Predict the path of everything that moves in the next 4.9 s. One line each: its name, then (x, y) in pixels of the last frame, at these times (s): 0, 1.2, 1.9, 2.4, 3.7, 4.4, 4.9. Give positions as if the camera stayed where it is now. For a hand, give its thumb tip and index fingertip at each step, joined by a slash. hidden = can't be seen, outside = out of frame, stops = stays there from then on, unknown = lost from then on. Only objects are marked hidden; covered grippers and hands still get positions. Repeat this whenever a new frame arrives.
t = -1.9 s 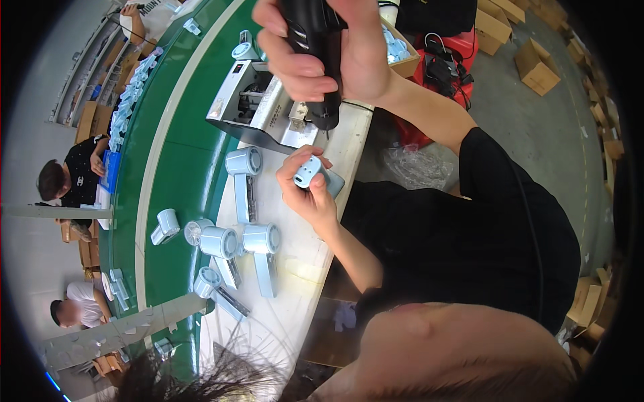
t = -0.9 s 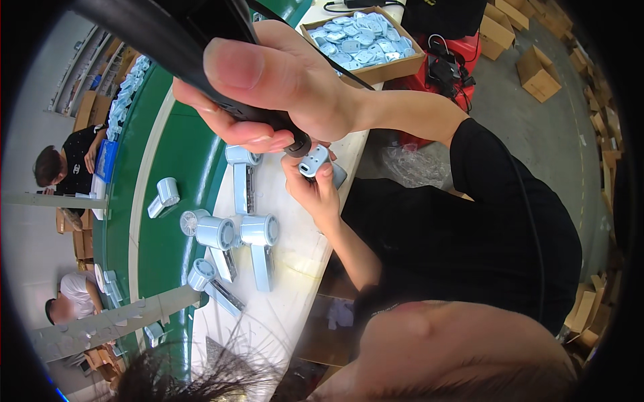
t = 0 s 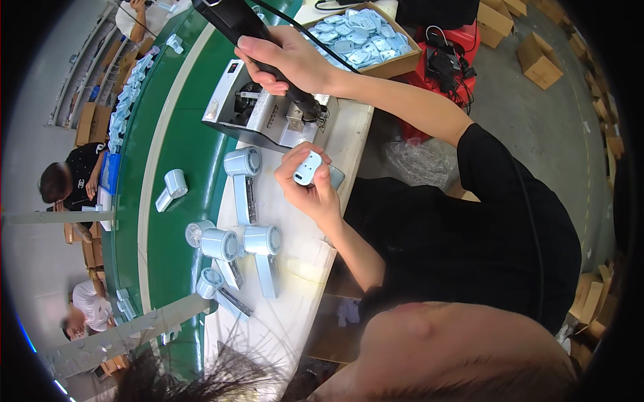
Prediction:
black electric screwdriver: (257, 48) (176, 123) (229, 85) (310, 68) (293, 106) (325, 13) (323, 19)
light blue handheld fan: (318, 173) (317, 175) (322, 175) (181, 229) (199, 161) stops
light blue handheld fan: (172, 187) (172, 187) (172, 187) (172, 187) (188, 142) (170, 143) (328, 182)
left hand: (326, 164)/(303, 154) (321, 164)/(291, 153) (329, 162)/(308, 159) (184, 215)/(168, 217) (181, 161)/(171, 148) (96, 265)/(84, 216) (326, 163)/(300, 150)
right hand: (242, 49)/(248, 67) (169, 176)/(223, 175) (230, 132)/(258, 163) (318, 106)/(309, 109) (307, 143)/(292, 115) (340, 36)/(342, 20) (343, 40)/(341, 19)

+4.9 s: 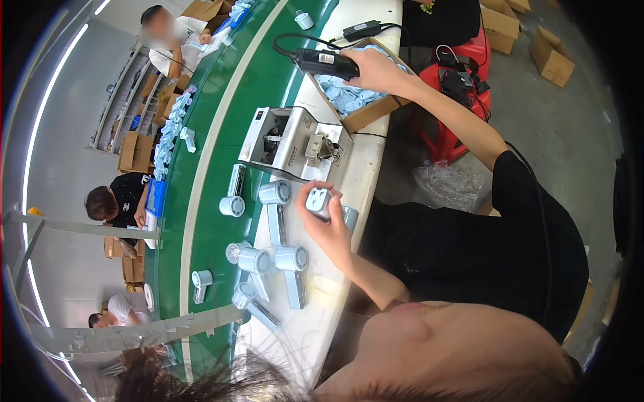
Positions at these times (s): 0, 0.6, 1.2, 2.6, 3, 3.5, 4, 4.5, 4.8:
black electric screwdriver: (327, 63) (359, 234) (303, 78) (189, 168) (193, 160) (282, 97) (286, 117) (208, 162) (202, 159)
light blue handheld fan: (329, 208) (330, 202) (335, 194) (331, 200) stops
left hand: (335, 193)/(314, 183) (325, 199)/(313, 180) (333, 195)/(319, 177) (326, 199)/(316, 186) stops
right hand: (348, 81)/(343, 61) (371, 203)/(353, 202) (292, 87)/(297, 100) (193, 204)/(225, 197) (199, 201)/(232, 197) (277, 113)/(272, 117) (284, 72)/(269, 117) (200, 185)/(241, 197) (202, 195)/(232, 199)

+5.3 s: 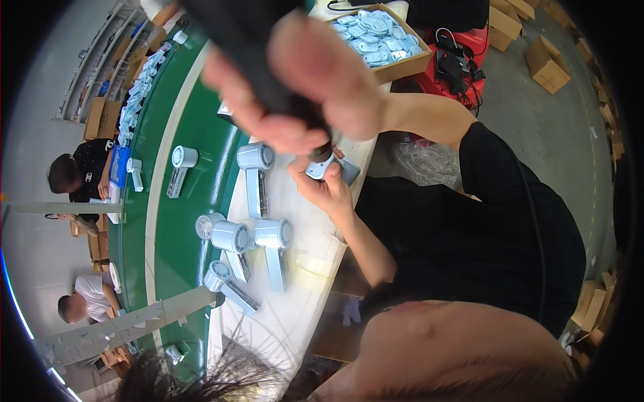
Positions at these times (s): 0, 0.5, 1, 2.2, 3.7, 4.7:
black electric screwdriver: (257, 50) (326, 58) (304, 91) (314, 58) (320, 115) (287, 42)
light blue handheld fan: (332, 169) (314, 226) (160, 232) (199, 171) stops
light blue handheld fan: (181, 167) (181, 167) (181, 167) (229, 176) (326, 171) (325, 175)
light blue end cap: (320, 167) (319, 230) hidden hidden hidden hidden
light blue end cap: hidden hidden hidden hidden (330, 165) (312, 172)
left hand: (334, 169)/(312, 149) (341, 237)/(304, 209) (181, 182)/(171, 187) (175, 255)/(153, 210) (341, 171)/(291, 147) (332, 170)/(306, 155)
right hand: (252, 53)/(258, 120) (345, 98)/(325, 101) (316, 126)/(310, 117) (317, 92)/(318, 68) (336, 160)/(333, 140) (278, 54)/(271, 66)

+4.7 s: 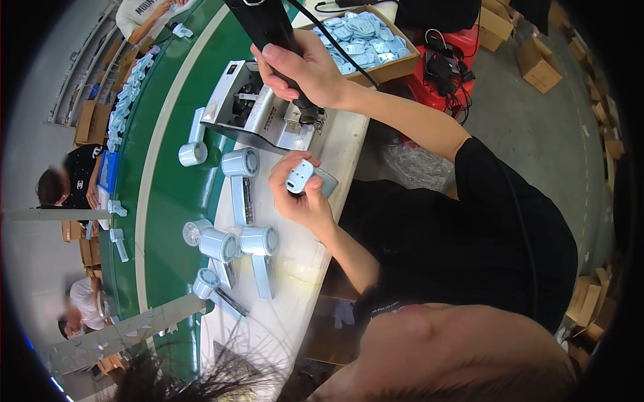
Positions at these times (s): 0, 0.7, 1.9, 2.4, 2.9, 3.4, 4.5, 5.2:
black electric screwdriver: (274, 42) (170, 97) (271, 59) (291, 63) (154, 123) (165, 140) (135, 102) (295, 47)
light blue handheld fan: (311, 180) (313, 175) (305, 179) (311, 179) (310, 177) (310, 177) (309, 181) (307, 242)
light blue end cap: (299, 176) (302, 171) (293, 176) (300, 175) (300, 174) (301, 175) (298, 180) (289, 250)
left hand: (319, 175)/(294, 159) (316, 169)/(296, 157) (312, 174)/(287, 159) (319, 174)/(294, 160) (315, 170)/(278, 154) (317, 167)/(294, 160) (312, 169)/(281, 159) (311, 258)/(275, 230)
right hand: (264, 54)/(258, 67) (135, 136)/(204, 152) (258, 53)/(245, 70) (283, 34)/(267, 68) (140, 188)/(178, 190) (148, 185)/(208, 184) (156, 185)/(177, 193) (311, 110)/(299, 112)

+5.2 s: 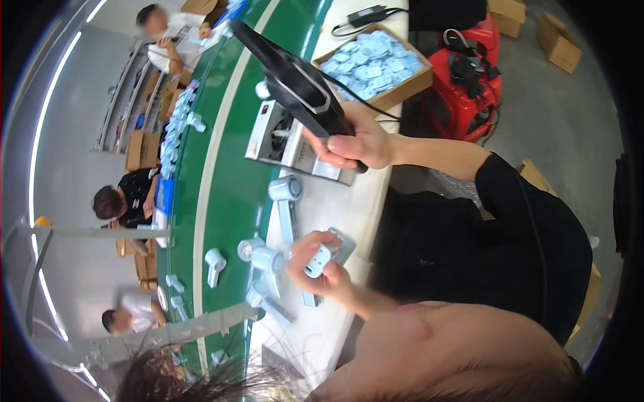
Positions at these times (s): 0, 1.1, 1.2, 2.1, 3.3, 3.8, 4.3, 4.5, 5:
black electric screwdriver: (304, 95) (304, 153) (308, 150) (317, 101) (320, 150) (307, 173) (292, 97) (288, 96) (219, 179)
light blue handheld fan: (327, 255) (222, 147) stops
light blue handheld fan: (214, 264) (222, 244) (224, 241) (184, 246) (339, 217) (339, 216) (326, 213) stops
light blue end cap: hidden hidden hidden hidden (360, 187) (348, 207) (323, 210) (325, 206) (325, 204)
left hand: (333, 268)/(309, 245) (221, 260)/(206, 246) (221, 265)/(205, 251) (169, 256)/(133, 258) (374, 211)/(346, 189) (364, 205)/(333, 187) (335, 215)/(320, 195) (336, 214)/(323, 192) (335, 209)/(323, 190)
right hand: (324, 150)/(319, 149) (316, 182)/(306, 158) (314, 183)/(303, 160) (322, 139)/(324, 103) (364, 182)/(355, 162) (342, 205)/(328, 175) (280, 96)/(281, 108) (277, 93)/(279, 109) (180, 161)/(228, 189)

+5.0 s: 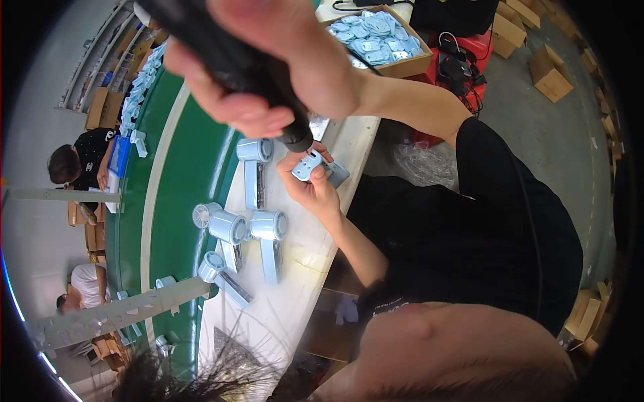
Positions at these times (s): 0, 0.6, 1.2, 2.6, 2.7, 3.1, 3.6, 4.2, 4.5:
black electric screwdriver: (231, 60) (158, 111) (190, 62) (294, 38) (240, 41) (178, 76) (156, 76) (209, 3) (350, 11)
light blue handheld fan: (320, 170) (322, 169) (327, 171) (328, 163) (328, 162) (327, 164) (330, 167) (332, 163) (303, 193)
light blue end cap: (307, 166) (310, 168) (318, 168) (315, 159) (315, 158) (315, 161) (313, 166) (314, 162) (287, 191)
left hand: (321, 170)/(303, 152) (321, 168)/(305, 150) (332, 175)/(312, 149) (330, 162)/(309, 146) (331, 162)/(311, 145) (327, 157)/(299, 141) (327, 159)/(297, 142) (320, 161)/(296, 144) (302, 193)/(278, 176)
right hand: outside/(226, 93) (169, 165)/(216, 164) (221, 99)/(238, 145) outside/(258, 71) (233, 13)/(249, 103) (210, 129)/(243, 147) (197, 142)/(185, 175) (266, 72)/(255, 134) (365, 29)/(320, 55)

